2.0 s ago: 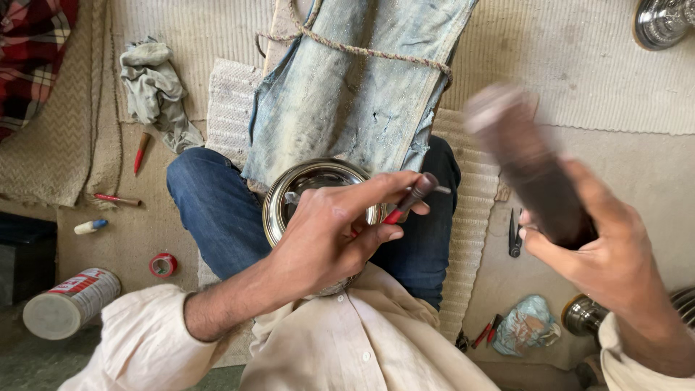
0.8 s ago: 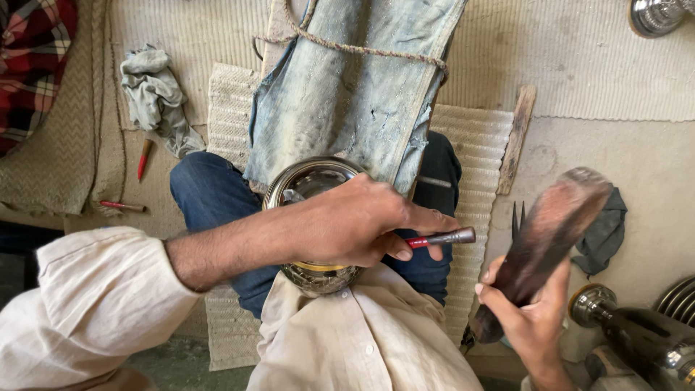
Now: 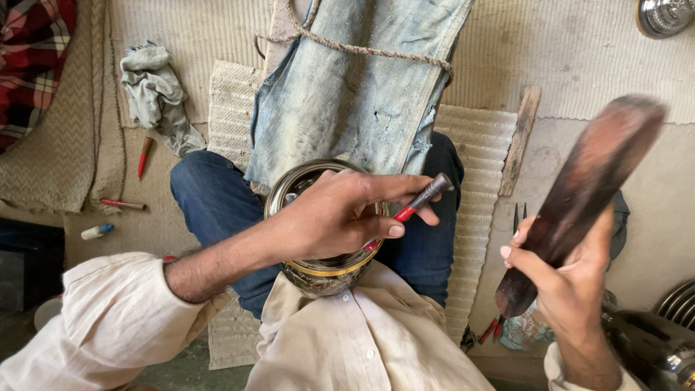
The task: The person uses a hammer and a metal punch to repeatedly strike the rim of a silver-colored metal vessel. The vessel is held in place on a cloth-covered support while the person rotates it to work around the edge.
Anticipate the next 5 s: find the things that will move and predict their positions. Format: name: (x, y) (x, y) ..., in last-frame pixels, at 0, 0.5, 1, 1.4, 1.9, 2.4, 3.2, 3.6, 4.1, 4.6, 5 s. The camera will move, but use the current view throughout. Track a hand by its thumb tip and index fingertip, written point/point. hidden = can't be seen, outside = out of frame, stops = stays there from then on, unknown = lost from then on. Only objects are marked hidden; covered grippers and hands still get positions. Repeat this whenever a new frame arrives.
metal punch with red band: (417, 203) (397, 194) (378, 190) (393, 206) (425, 230) (432, 262) (406, 204) (405, 204) (375, 199) (394, 214) (413, 230)
dark wooden mallet stick: (576, 201) (522, 166) (484, 161) (573, 113) (536, 228) (502, 286) (515, 220) (523, 178) (484, 154) (535, 155) (554, 226)
left hand: (398, 234)/(437, 181) (386, 226)/(409, 164) (379, 224)/(379, 157) (386, 232)/(401, 174) (400, 247)/(443, 211) (404, 276)/(465, 253) (392, 234)/(432, 179) (393, 236)/(425, 183) (373, 230)/(379, 170) (384, 241)/(409, 186) (388, 249)/(435, 213)
right hand: (509, 249)/(561, 187) (509, 232)/(514, 150) (527, 203)/(498, 123) (539, 209)/(559, 116) (500, 272)/(533, 219) (475, 292)/(511, 279) (492, 256)/(542, 210) (501, 240)/(519, 162) (515, 208)/(500, 118) (522, 231)/(540, 153) (502, 276)/(530, 229)

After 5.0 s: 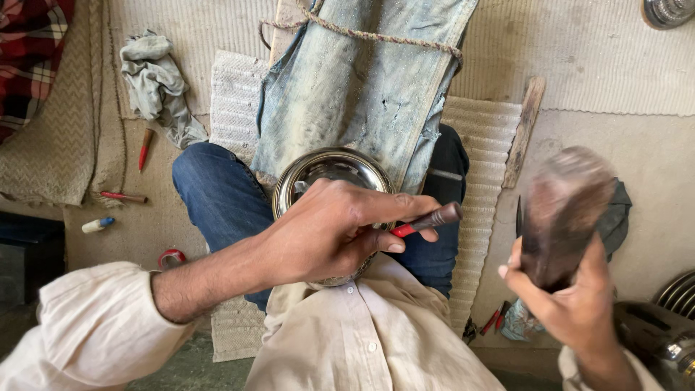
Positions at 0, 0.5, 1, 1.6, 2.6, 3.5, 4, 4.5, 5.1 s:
metal punch with red band: (418, 225) (433, 260) (428, 276) (415, 206) (379, 194) (391, 221) (419, 259) (417, 291) (416, 232)
dark wooden mallet stick: (559, 220) (516, 281) (560, 293) (506, 241) (510, 146) (507, 200) (539, 266) (558, 329) (518, 252)
left hand: (393, 244)/(441, 208) (395, 271)/(462, 253) (397, 287)/(463, 283) (400, 240)/(437, 192) (372, 226)/(390, 168) (383, 248)/(404, 195) (393, 270)/(449, 250) (384, 290)/(452, 298) (391, 261)/(439, 229)
right hand: (506, 271)/(535, 224) (477, 289)/(507, 272) (479, 293)/(524, 283) (480, 268)/(525, 235) (505, 222)/(511, 136) (515, 252)/(531, 177) (491, 285)/(538, 261) (474, 291)/(491, 292) (484, 275)/(534, 248)

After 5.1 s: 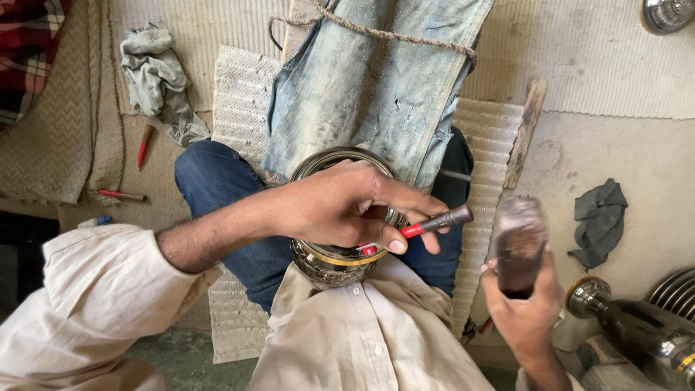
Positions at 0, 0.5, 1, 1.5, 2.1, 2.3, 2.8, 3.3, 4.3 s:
metal punch with red band: (428, 225) (426, 220) (386, 192) (388, 211) (423, 265) (424, 271) (415, 287) (423, 256) (378, 202)
dark wooden mallet stick: (519, 248) (537, 209) (510, 153) (488, 187) (607, 335) (550, 310) (499, 288) (595, 291) (582, 126)
left hand: (404, 253)/(451, 221) (405, 245)/(448, 213) (379, 224)/(399, 172) (380, 236)/(402, 181) (391, 268)/(452, 261) (384, 269)/(457, 270) (392, 286)/(452, 294) (394, 275)/(450, 260) (366, 231)/(387, 181)
right hand: (486, 270)/(535, 243) (498, 263)/(529, 207) (507, 229)/(515, 145) (519, 228)/(541, 141) (504, 275)/(534, 277) (512, 280)/(546, 276) (475, 289)/(509, 277) (515, 272)/(609, 253) (515, 212)/(548, 136)

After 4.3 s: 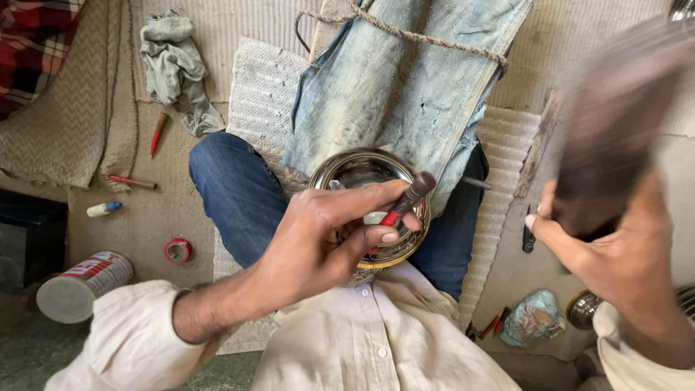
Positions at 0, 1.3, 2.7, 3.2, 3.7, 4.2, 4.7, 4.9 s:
metal punch with red band: (400, 207) (329, 96) (366, 194) (437, 181) (438, 181) (459, 195) (478, 205) (487, 219)
dark wooden mallet stick: (610, 141) (480, 195) (480, 195) (524, 202) outside (694, 154) (561, 205) (614, 215)
left hand: (385, 236)/(410, 187) (347, 122)/(344, 83) (376, 204)/(375, 177) (446, 209)/(441, 142) (440, 212)/(444, 146) (449, 221)/(479, 161) (448, 229)/(504, 178) (457, 236)/(517, 192)
right hand: (533, 223)/(574, 148) (490, 228)/(514, 206) (499, 182)/(506, 167) (520, 214)/(547, 189) (615, 205)/(641, 201) (594, 220)/(612, 199) (551, 259)/(567, 211) (550, 267)/(605, 202)

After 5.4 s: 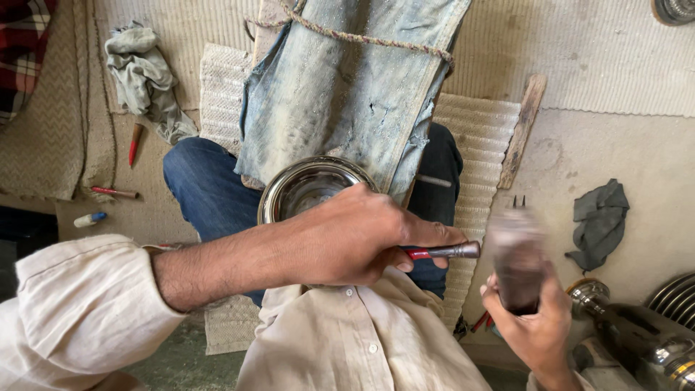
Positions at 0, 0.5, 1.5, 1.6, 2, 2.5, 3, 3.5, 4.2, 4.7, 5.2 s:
metal punch with red band: (437, 252) (429, 221) (397, 199) (386, 198) (364, 192) (360, 200) (374, 212) (408, 228) (430, 266) (399, 201) (404, 215)
dark wooden mallet stick: (518, 263) (520, 260) (526, 149) (493, 169) (474, 151) (483, 135) (592, 96) (619, 200) (564, 282) (525, 248) (586, 199)
left hand: (405, 268)/(467, 237) (405, 247)/(455, 216) (384, 232)/(413, 171) (377, 229)/(399, 164) (365, 226)/(366, 158) (367, 230)/(359, 161) (373, 237)/(379, 177) (387, 243)/(434, 200) (401, 280)/(467, 257) (389, 236)/(423, 178) (388, 245)/(432, 193)
right hand: (487, 288)/(524, 254) (471, 288)/(516, 250) (507, 234)/(519, 152) (511, 227)/(516, 140) (521, 198)/(486, 114) (535, 184)/(495, 92) (556, 200)/(560, 105) (535, 248)/(570, 217) (486, 293)/(541, 270) (475, 276)/(516, 244) (510, 247)/(570, 186)

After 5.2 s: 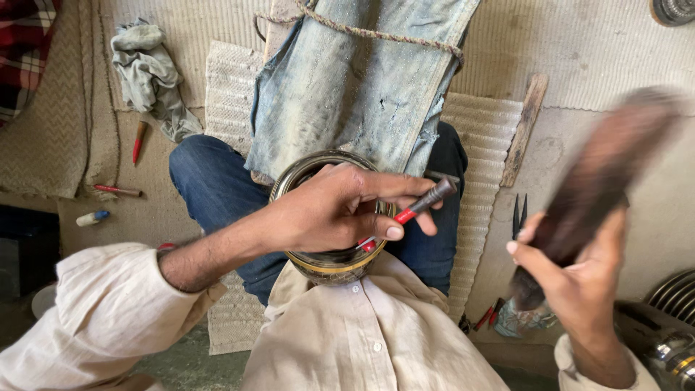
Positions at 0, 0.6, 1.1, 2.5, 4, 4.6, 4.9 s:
metal punch with red band: (417, 207) (385, 188) (369, 187) (432, 254) (410, 217) (368, 197) (364, 211)
dark wooden mallet stick: (592, 195) (508, 121) (477, 145) (544, 266) (535, 200) (572, 119) (589, 98)
left hand: (401, 237)/(445, 187) (377, 214)/(392, 154) (373, 218)/(373, 150) (399, 260)/(464, 244) (389, 245)/(445, 189) (367, 227)/(375, 160) (365, 231)/(367, 170)
right hand: (517, 243)/(576, 182) (510, 212)/(505, 121) (527, 193)/(497, 97) (487, 278)/(511, 263) (506, 257)/(533, 203) (530, 214)/(540, 125) (552, 199)/(566, 129)

